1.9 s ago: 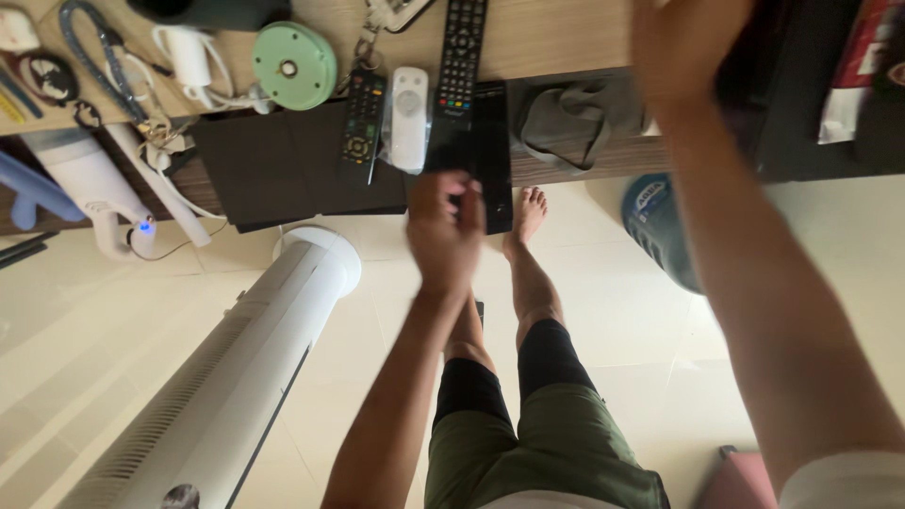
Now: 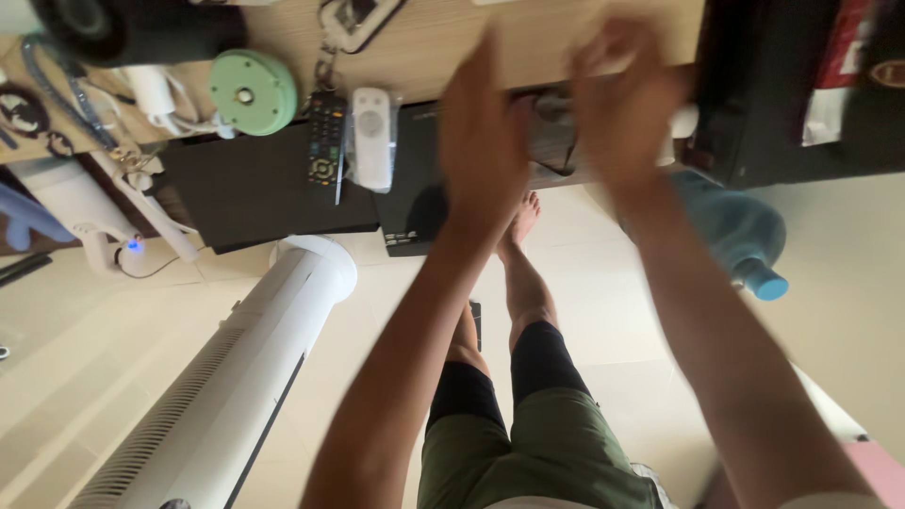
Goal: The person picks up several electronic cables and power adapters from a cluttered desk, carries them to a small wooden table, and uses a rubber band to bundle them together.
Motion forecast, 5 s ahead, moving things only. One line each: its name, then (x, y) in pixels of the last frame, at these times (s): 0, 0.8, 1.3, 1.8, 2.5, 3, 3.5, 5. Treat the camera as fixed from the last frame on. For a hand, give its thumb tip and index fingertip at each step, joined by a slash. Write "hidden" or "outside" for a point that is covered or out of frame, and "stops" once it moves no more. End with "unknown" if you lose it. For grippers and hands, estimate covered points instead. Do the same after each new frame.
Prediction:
white remote in plastic wrap: (371, 139) (460, 50) hidden hidden hidden hidden hidden (782, 371)
short black remote with coloured buttons: (325, 139) (325, 139) (325, 139) (325, 139) (434, 42) hidden hidden (704, 374)
left hand: (519, 111)/(486, 45) (456, 120)/(435, 68) outside (461, 85)/(422, 37) (466, 70)/(419, 43) unknown
right hand: (579, 52)/(607, 31) (489, 62)/(497, 70) unknown

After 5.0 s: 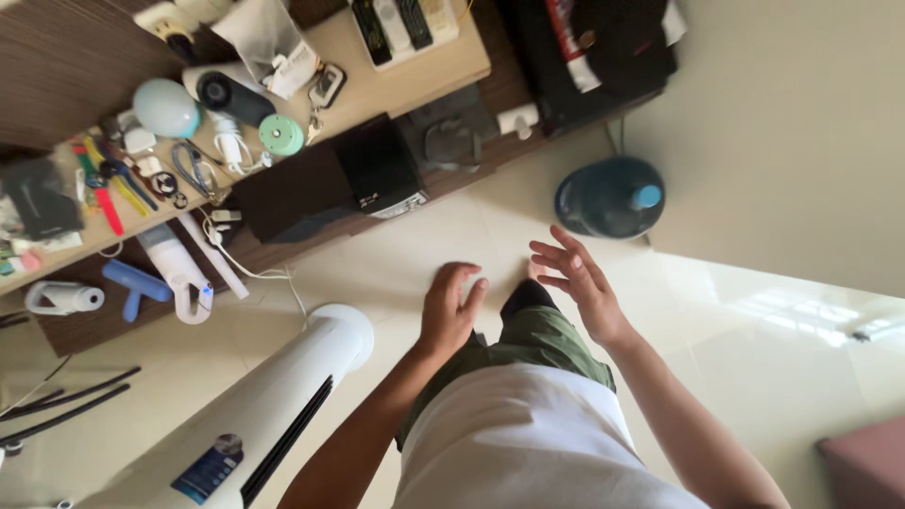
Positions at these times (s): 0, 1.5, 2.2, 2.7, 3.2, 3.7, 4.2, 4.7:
left hand: (482, 282)/(477, 273) outside outside outside outside outside outside outside
right hand: (573, 259)/(553, 229) outside outside outside outside outside outside outside

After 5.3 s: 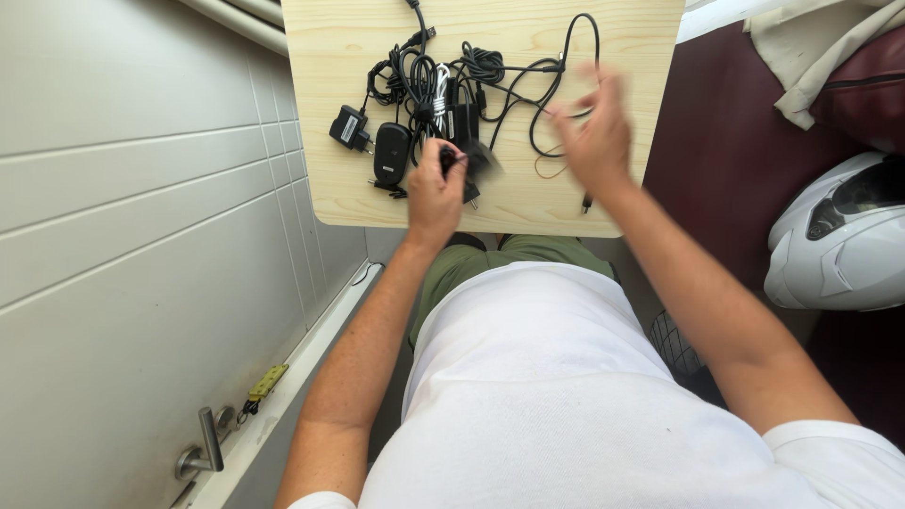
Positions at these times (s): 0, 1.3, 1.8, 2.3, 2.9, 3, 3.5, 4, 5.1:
plain black wall adapter: (478, 160) (400, 131) stops
black USB cable: (542, 147) (545, 156) (537, 122) (546, 112) (630, 104) (632, 107) (651, 105) (596, 319) (601, 107)
black two-pin power cord: (566, 64) (521, 105) (341, 105) (239, 149) (379, 121) (423, 128) (459, 184) (418, 169) (611, 48)
left hand: (463, 156)/(457, 159) (517, 95)/(509, 87) (399, 106)/(430, 130) (315, 109)/(363, 134) (399, 128)/(404, 142) (430, 138)/(417, 146) (514, 190)/(478, 194) (431, 167)/(443, 165) (513, 203)/(499, 182)
right hand: (549, 116)/(581, 76) (567, 151)/(552, 136) (534, 149)/(540, 139) (548, 135)/(553, 134) (729, 137)/(715, 138) (751, 149)/(739, 143) outside/(822, 203) outside/(879, 227) (607, 71)/(582, 123)

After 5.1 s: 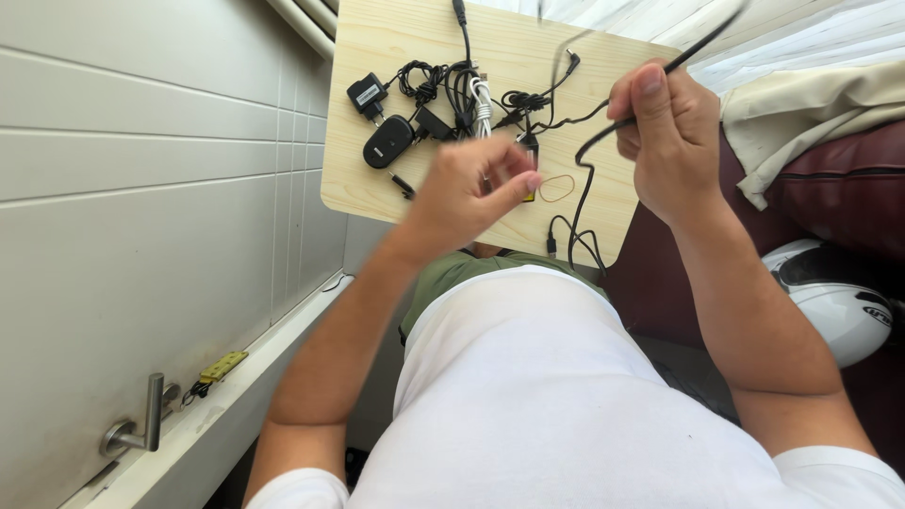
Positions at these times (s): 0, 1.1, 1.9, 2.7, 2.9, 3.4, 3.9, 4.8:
black laptop power brick: (527, 163) (518, 193) (524, 187) (512, 182) stops
black USB cable: (622, 122) (701, 160) (732, 217) (754, 242) (662, 208) (608, 208) (616, 157) (660, 140)
black two-pin power cord: (622, 92) (664, 23) (648, 26) (521, 31) (468, 3) (487, 12) (540, 42) (558, 165)
left hand: (541, 184)/(524, 172) (521, 193)/(516, 174) (533, 162)/(528, 114) (559, 72)/(568, 99) (514, 32)/(533, 73) (578, 4)/(600, 54) (498, 85)/(531, 72) (458, 238)/(453, 235)
right hand: (648, 74)/(613, 122) (882, 73)/(780, 131) outside/(831, 161) (896, 169)/(809, 238) (737, 173)/(713, 233) (566, 134)/(559, 99) (610, 101)/(586, 128) (649, 95)/(611, 93)

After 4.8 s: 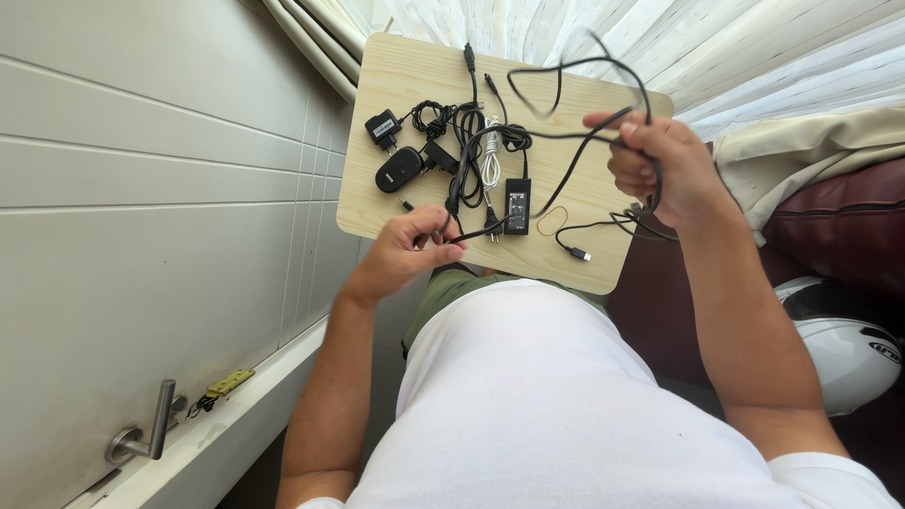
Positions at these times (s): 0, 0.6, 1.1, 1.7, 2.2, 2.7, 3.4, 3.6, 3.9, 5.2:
black USB cable: (643, 163) (596, 199) (577, 170) (568, 202) stops
black two-pin power cord: (552, 184) (476, 164) (459, 141) (461, 164) (500, 163) (464, 135) (328, 102) (361, 116) (419, 138) (356, 88)
left hand: (460, 249)/(456, 248) (433, 183)/(427, 196) (412, 146)/(413, 163) (440, 159)/(451, 178) (407, 147)/(424, 156) (356, 122)/(364, 140) (274, 61)/(310, 91) (356, 77)/(377, 100) (436, 149)/(443, 174) (358, 75)/(374, 106)
right hand: (630, 122)/(597, 121) (600, 123)/(571, 162) (612, 66)/(579, 102) (468, 181)/(472, 188) (554, 156)/(541, 160) (598, 138)/(593, 138) (428, 167)/(429, 164) (438, 152)/(441, 162) (430, 118)/(440, 127) (388, 150)/(398, 155)

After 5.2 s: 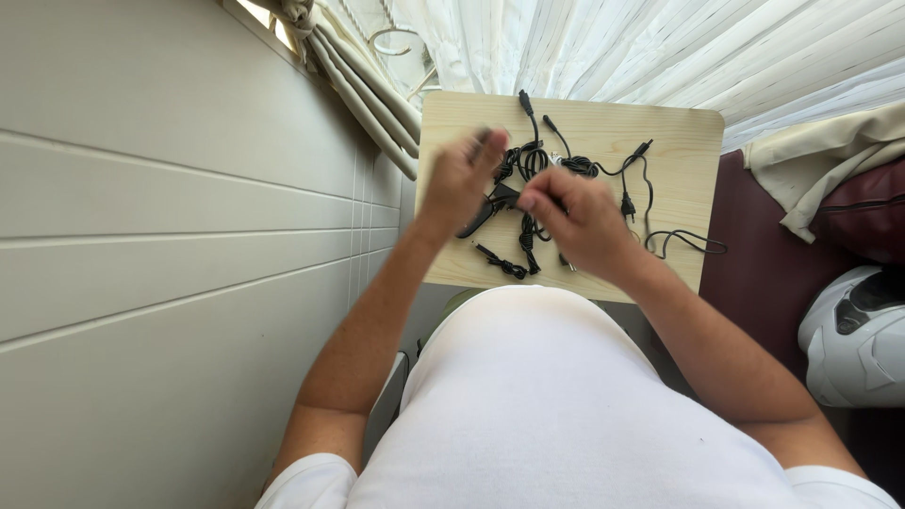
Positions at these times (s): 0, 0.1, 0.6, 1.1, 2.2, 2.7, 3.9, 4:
black two-pin power cord: (488, 148) (512, 170) (498, 154) (432, 120) (503, 171) (434, 131) (516, 164) (503, 162)
left hand: (498, 137)/(498, 162) (526, 175)/(515, 204) (519, 153)/(513, 187) (442, 99)/(462, 149) (536, 168)/(538, 198) (438, 106)/(462, 159) (547, 165)/(556, 180) (537, 156)/(556, 170)
right hand: (523, 201)/(529, 204) (529, 180)/(540, 187) (551, 166)/(552, 169) (523, 205)/(517, 190) (534, 177)/(537, 179) (520, 203)/(512, 180) (546, 178)/(544, 179) (539, 182)/(534, 174)

